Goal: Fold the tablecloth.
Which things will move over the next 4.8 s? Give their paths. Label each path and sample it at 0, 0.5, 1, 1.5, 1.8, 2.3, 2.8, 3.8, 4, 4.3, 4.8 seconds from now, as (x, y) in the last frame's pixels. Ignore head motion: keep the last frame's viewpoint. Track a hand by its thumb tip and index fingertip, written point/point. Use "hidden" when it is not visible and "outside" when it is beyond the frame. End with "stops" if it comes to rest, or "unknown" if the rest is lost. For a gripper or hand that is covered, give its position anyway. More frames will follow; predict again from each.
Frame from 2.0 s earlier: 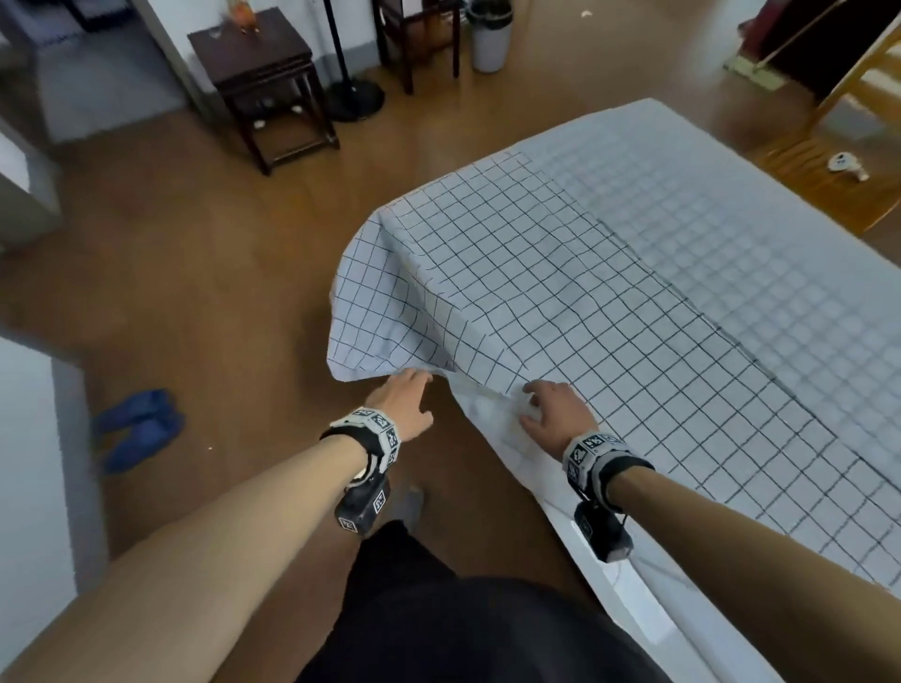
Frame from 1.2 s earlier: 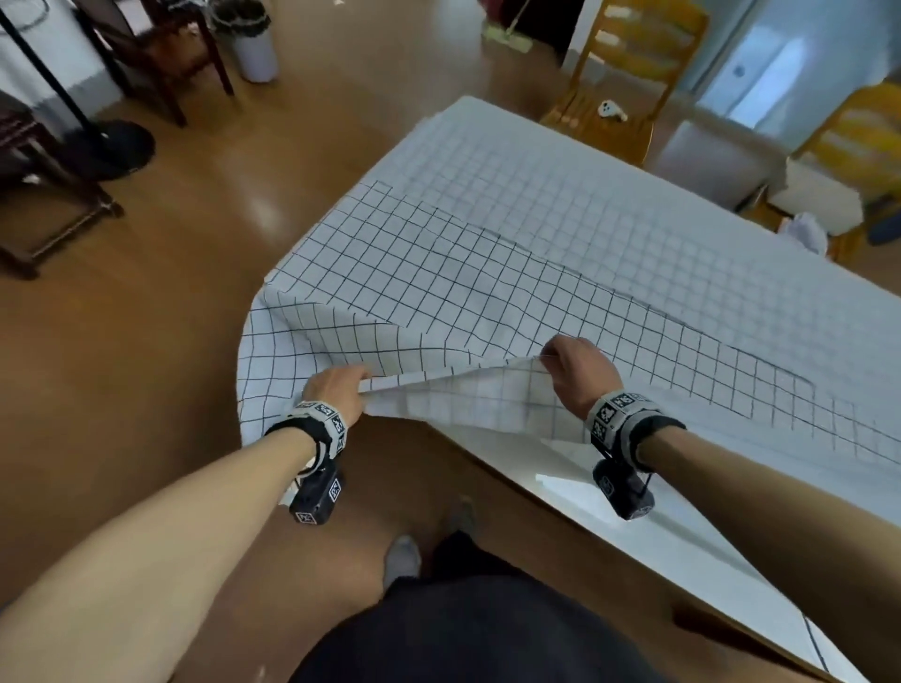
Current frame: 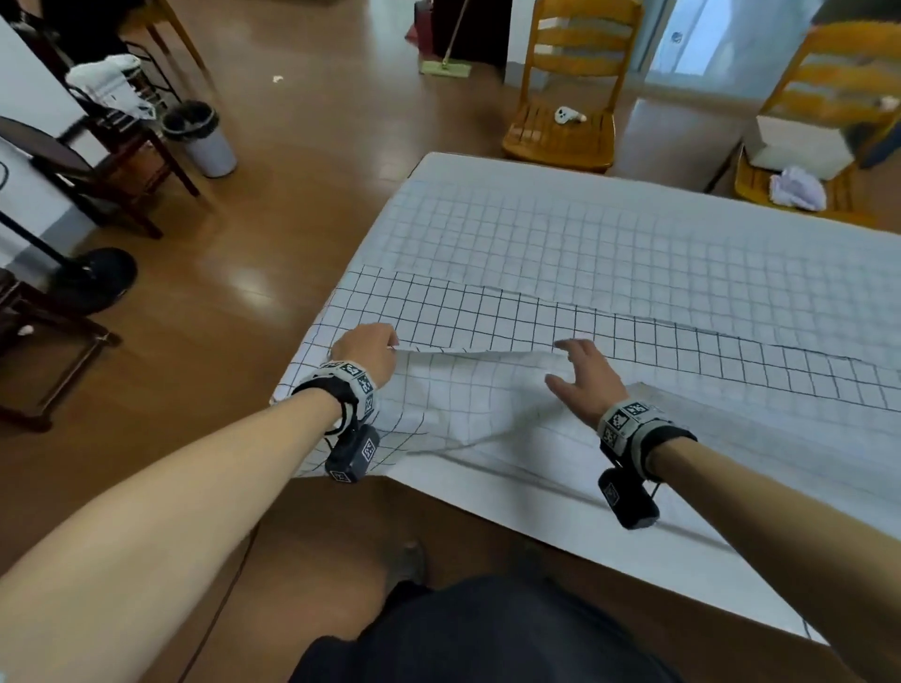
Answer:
white grid-pattern tablecloth: (619, 331) (557, 354) (489, 339) (474, 335) (482, 321) (480, 320) (484, 313) (474, 332) (468, 327) (463, 332) (430, 321)
left hand: (385, 345)/(396, 344) (371, 346)/(385, 348) (294, 382)/(297, 393) (293, 432)/(297, 427) (276, 386)/(270, 375) (303, 407)/(284, 372) (318, 449)/(318, 403) (276, 440)/(284, 440) (215, 428)/(229, 432) (184, 378)/(202, 386) (244, 326)/(243, 327)
right hand: (547, 377)/(556, 344) (381, 425)/(387, 414) (364, 406)/(381, 416) (373, 377)/(378, 383) (374, 423)/(391, 393) (409, 387)/(411, 390) (417, 435)/(412, 417) (412, 435)/(410, 439) (420, 435)/(423, 443) (422, 439)/(418, 441) (294, 447)/(343, 391)

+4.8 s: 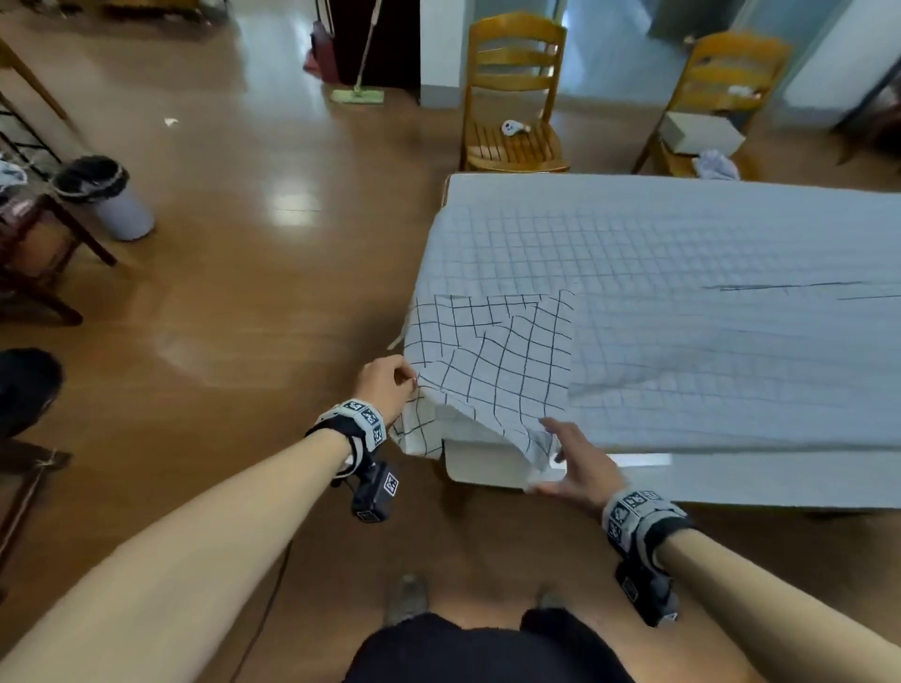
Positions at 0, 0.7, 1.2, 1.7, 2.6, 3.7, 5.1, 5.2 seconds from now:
white grid-pattern tablecloth: (662, 324) (628, 308) (612, 303) (607, 300) (662, 289) (622, 318) (546, 339) (550, 342)
left hand: (411, 383)/(417, 383) (415, 424)/(415, 390) (410, 421)/(413, 429) (388, 348)/(379, 371) (438, 332)/(428, 303) (415, 395)/(398, 385) (319, 473)/(321, 465) (318, 481)/(322, 470)
right hand: (526, 492)/(539, 421) (480, 371)/(481, 370) (442, 361)/(453, 293) (464, 415)/(470, 404) (496, 345)/(508, 353) (502, 422)/(516, 424) (505, 473)/(507, 463) (504, 472)/(507, 462)

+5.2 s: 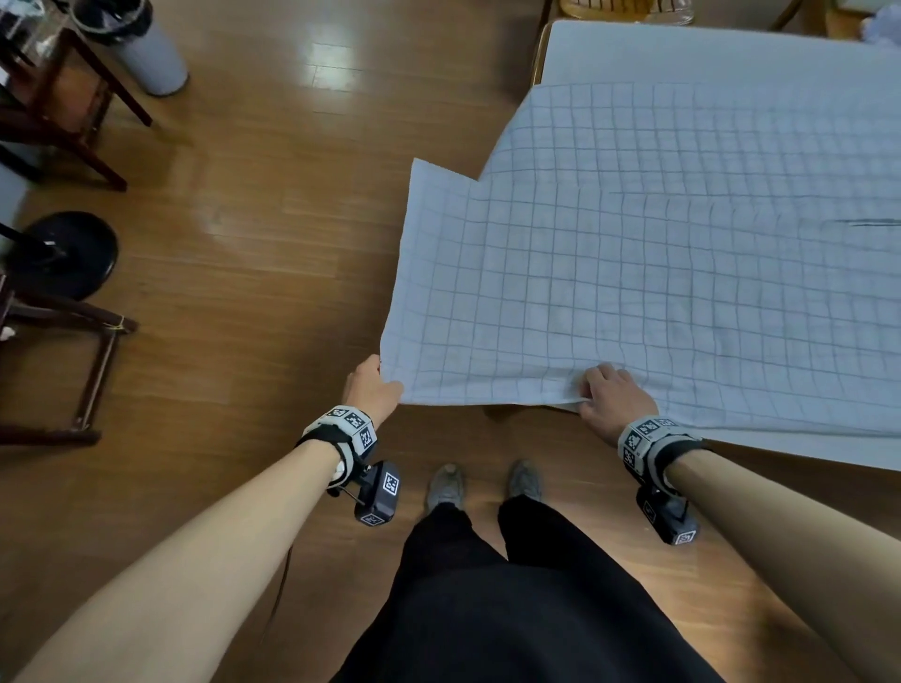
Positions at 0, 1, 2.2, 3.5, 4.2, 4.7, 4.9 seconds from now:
white grid-pattern tablecloth: (676, 260) outside (698, 235) (698, 235) outside outside outside
left hand: (390, 385)/(394, 375) (551, 372)/(545, 331) outside outside outside outside outside
right hand: (586, 400)/(589, 389) (728, 470)/(724, 450) outside outside outside outside outside

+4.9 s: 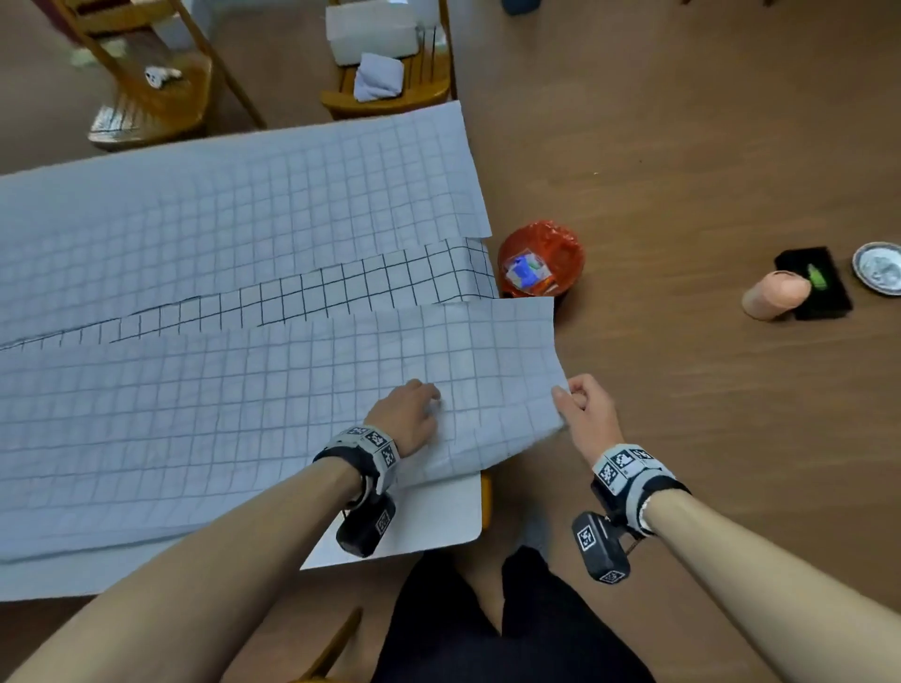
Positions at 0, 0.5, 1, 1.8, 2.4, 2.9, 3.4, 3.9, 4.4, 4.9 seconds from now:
white grid-pattern tablecloth: (275, 324) (286, 311) (271, 293) (250, 322) (280, 333) (300, 344) (327, 393) (254, 339) stops
left hand: (429, 417)/(436, 397) (417, 334)/(406, 307) (380, 276)/(366, 283) (420, 437)/(430, 406) (399, 482)/(427, 421) (450, 476)/(458, 431) (511, 554)/(517, 509) (379, 520)/(381, 471) (110, 516)/(120, 479) outside
right hand: (557, 389)/(560, 400) (546, 396)/(541, 390) (528, 360)/(529, 366) (539, 394)/(546, 390) (549, 416)/(564, 436) (597, 438)/(606, 453) (654, 526)/(663, 521) (548, 457)/(562, 438) (233, 439)/(242, 417) (56, 492)/(74, 472)

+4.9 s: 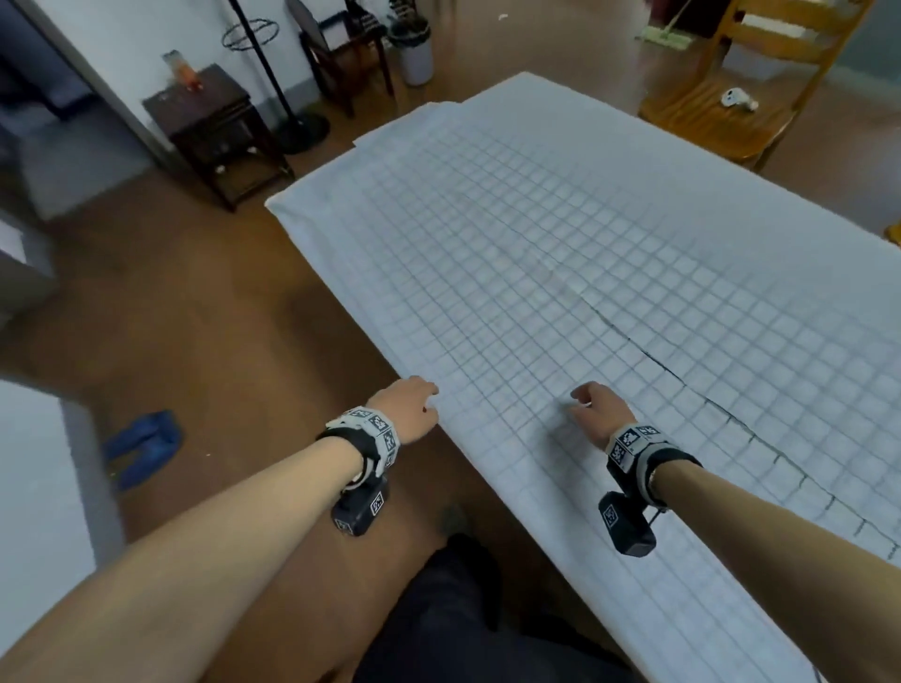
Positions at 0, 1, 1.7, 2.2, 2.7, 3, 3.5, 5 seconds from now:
white grid-pattern tablecloth: (605, 338) (605, 338) (421, 191) (364, 165) (326, 176) (311, 183) (277, 139) (448, 115)
left hand: (435, 405)/(437, 384) (287, 241)/(297, 237) (297, 182)/(297, 181) (275, 170)/(275, 179) (242, 183)/(232, 189) (222, 182)/(231, 193) (221, 120)/(225, 119) (392, 83)/(393, 91)
right hand: (568, 405)/(574, 395) (382, 251)/(389, 241) (368, 226)/(382, 214) (319, 219)/(336, 223) (252, 219)/(295, 235) (256, 252)/(277, 222) (275, 216)/(289, 200) (466, 92)/(473, 95)

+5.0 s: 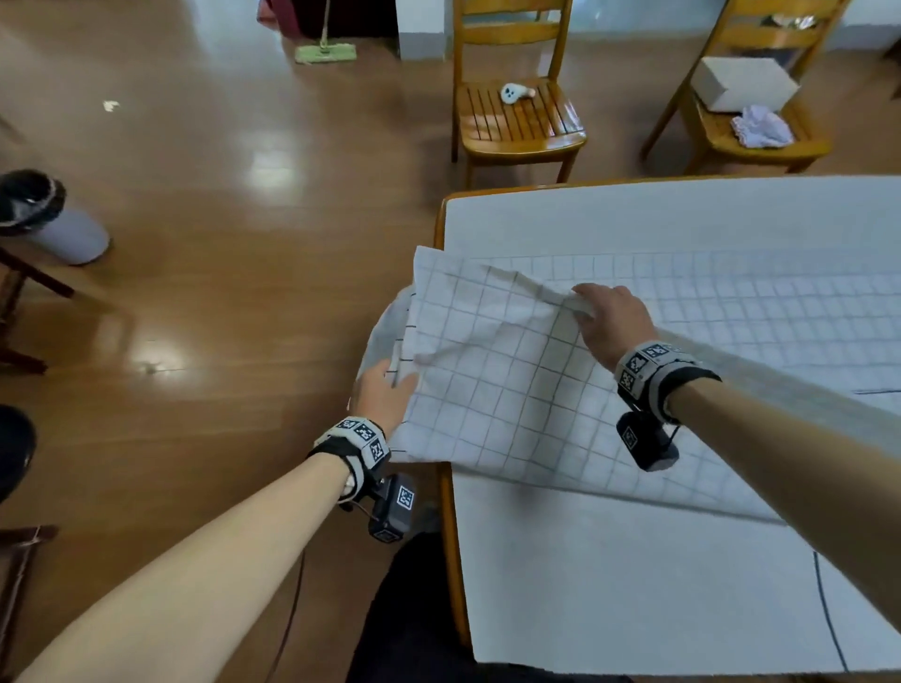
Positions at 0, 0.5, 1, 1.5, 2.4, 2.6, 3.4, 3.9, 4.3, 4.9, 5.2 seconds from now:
white grid-pattern tablecloth: (662, 373) (737, 364) (737, 364) (737, 364) (737, 364) (737, 364) (853, 354) outside outside outside outside
left hand: (418, 373)/(413, 377) (454, 361)/(435, 313) (650, 473)/(660, 427) outside outside outside outside outside outside outside outside
right hand: (579, 311)/(578, 304) (605, 413)/(619, 377) (777, 585)/(782, 544) outside outside outside outside outside outside outside outside

